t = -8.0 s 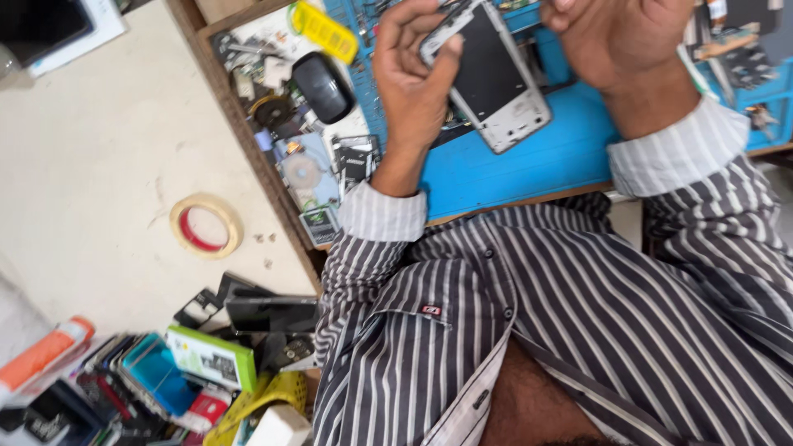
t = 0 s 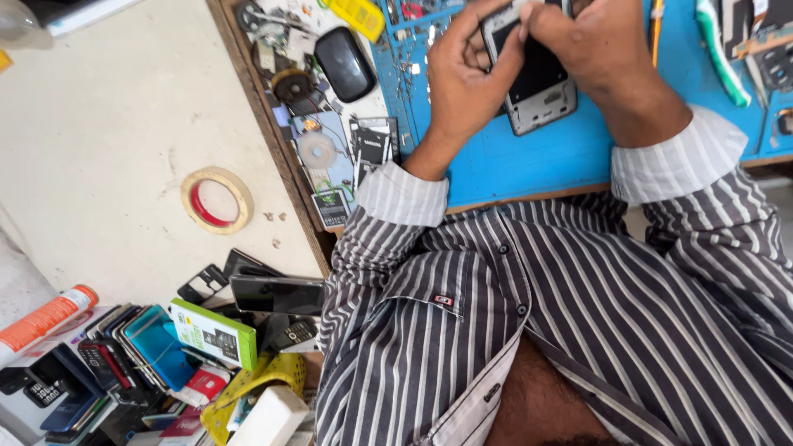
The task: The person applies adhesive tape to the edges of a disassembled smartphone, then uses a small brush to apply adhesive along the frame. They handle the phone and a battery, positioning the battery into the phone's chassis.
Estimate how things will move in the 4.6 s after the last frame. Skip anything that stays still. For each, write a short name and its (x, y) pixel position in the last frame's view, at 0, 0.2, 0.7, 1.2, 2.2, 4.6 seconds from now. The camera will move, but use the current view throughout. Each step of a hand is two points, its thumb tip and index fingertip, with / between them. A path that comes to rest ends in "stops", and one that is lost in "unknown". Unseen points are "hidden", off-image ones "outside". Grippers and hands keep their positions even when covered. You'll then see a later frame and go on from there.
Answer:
small piece of white tape: hidden (528, 4) outside outside hidden (644, 83)
left hand: (521, 37)/(513, 6) (525, 33)/outside (512, 23)/outside (503, 13)/outside (487, 17)/outside (507, 50)/(500, 14)

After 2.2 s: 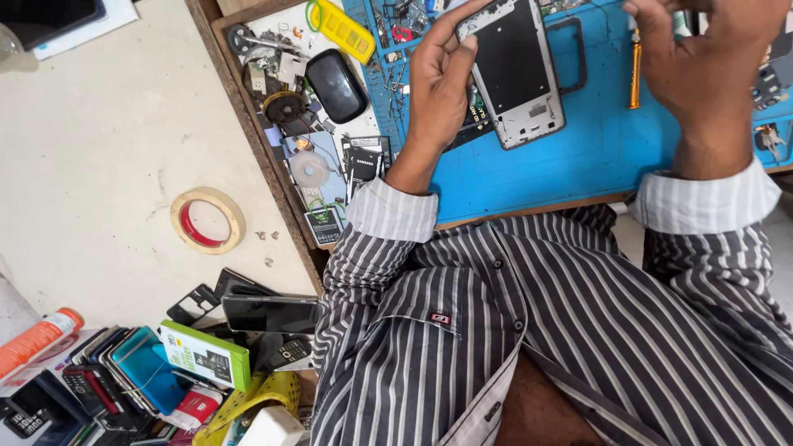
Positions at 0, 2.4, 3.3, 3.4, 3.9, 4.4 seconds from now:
silver and black smartphone chassis: (512, 68) (511, 85) (525, 83) (523, 82) (516, 92) (510, 106)
left hand: (475, 35)/(484, 0) (495, 67)/(488, 31) (514, 67)/(508, 32) (507, 62)/(502, 25) (500, 55)/(497, 46) (506, 65)/(508, 58)

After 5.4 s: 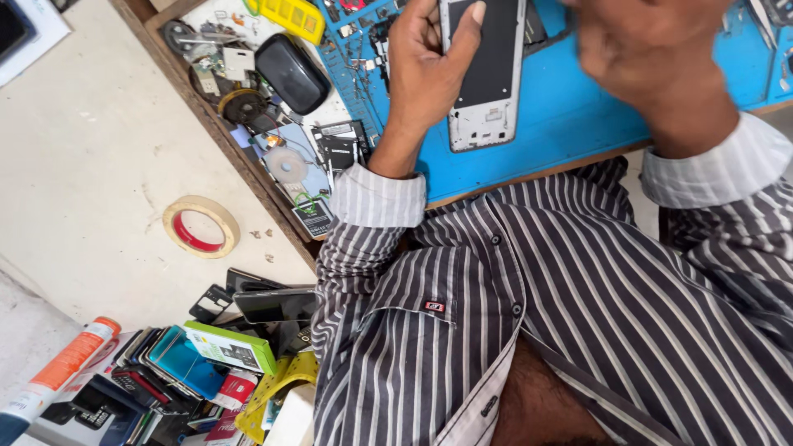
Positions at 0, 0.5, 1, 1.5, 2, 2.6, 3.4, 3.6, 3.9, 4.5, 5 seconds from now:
silver and black smartphone chassis: (483, 64) (473, 70) (465, 58) (465, 55) (475, 57) (468, 57) (471, 61) (472, 61) (477, 68) (485, 75) (484, 76)
green and white toothbrush: hidden outside outside outside (559, 2) outside outside outside outside outside outside
left hand: (480, 10)/(475, 7) (461, 14)/outside (450, 12)/outside (450, 10)/outside (465, 12)/outside (454, 7)/outside (458, 10)/outside (457, 9)/outside (462, 22)/outside (469, 27)/outside (475, 33)/outside
right hand: outside (608, 7)/outside outside (597, 1)/outside outside outside outside outside/(531, 3) outside outside outside

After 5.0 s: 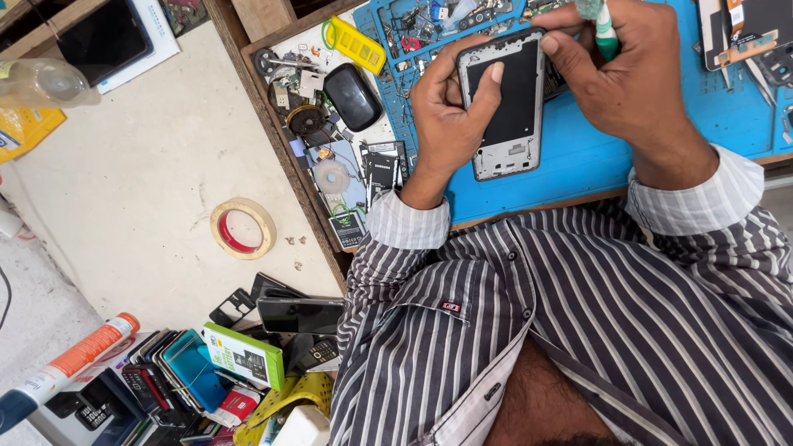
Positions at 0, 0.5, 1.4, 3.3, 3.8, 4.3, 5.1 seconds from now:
silver and black smartphone chassis: (503, 104) (498, 105) (488, 111) (342, 102) (559, 136) (543, 124) (511, 100)
green and white toothbrush: (605, 32) (615, 31) (544, 66) hidden hidden hidden (551, 98)
left hand: (498, 72)/(490, 40) (487, 67)/(478, 36) (493, 68)/(488, 44) (275, 78)/(276, 63) (596, 100)/(583, 55) unknown
right hand: (544, 34)/(543, 21) (578, 25)/(589, 36) (553, 64)/(558, 48) (757, 44)/(744, 58) unknown

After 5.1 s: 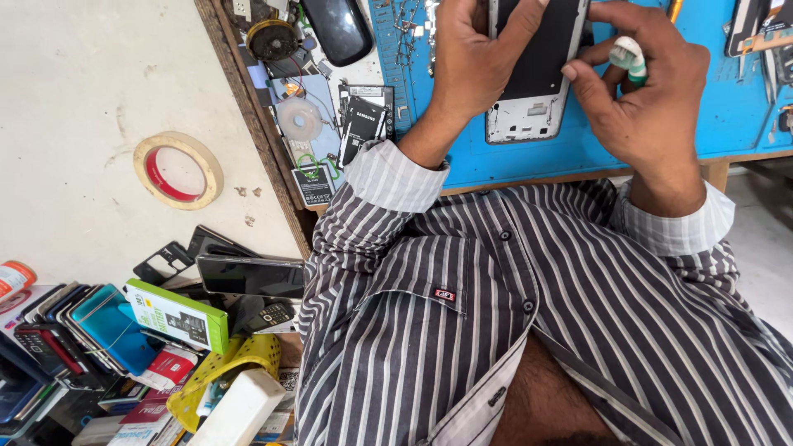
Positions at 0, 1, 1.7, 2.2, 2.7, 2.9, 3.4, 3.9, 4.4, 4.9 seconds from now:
silver and black smartphone chassis: (535, 59) (511, 33) (499, 31) (491, 42) (496, 46) (497, 43) (510, 41) (522, 41) (524, 48) (524, 51)
green and white toothbrush: (633, 64) hidden (758, 10) stops
small piece of white tape: (643, 55) (643, 55) (642, 25) outside outside outside outside outside outside hidden
right hand: (570, 61)/(594, 17) (780, 7)/outside (659, 24)/(657, 19) (644, 8)/outside outside outside outside outside outside outside

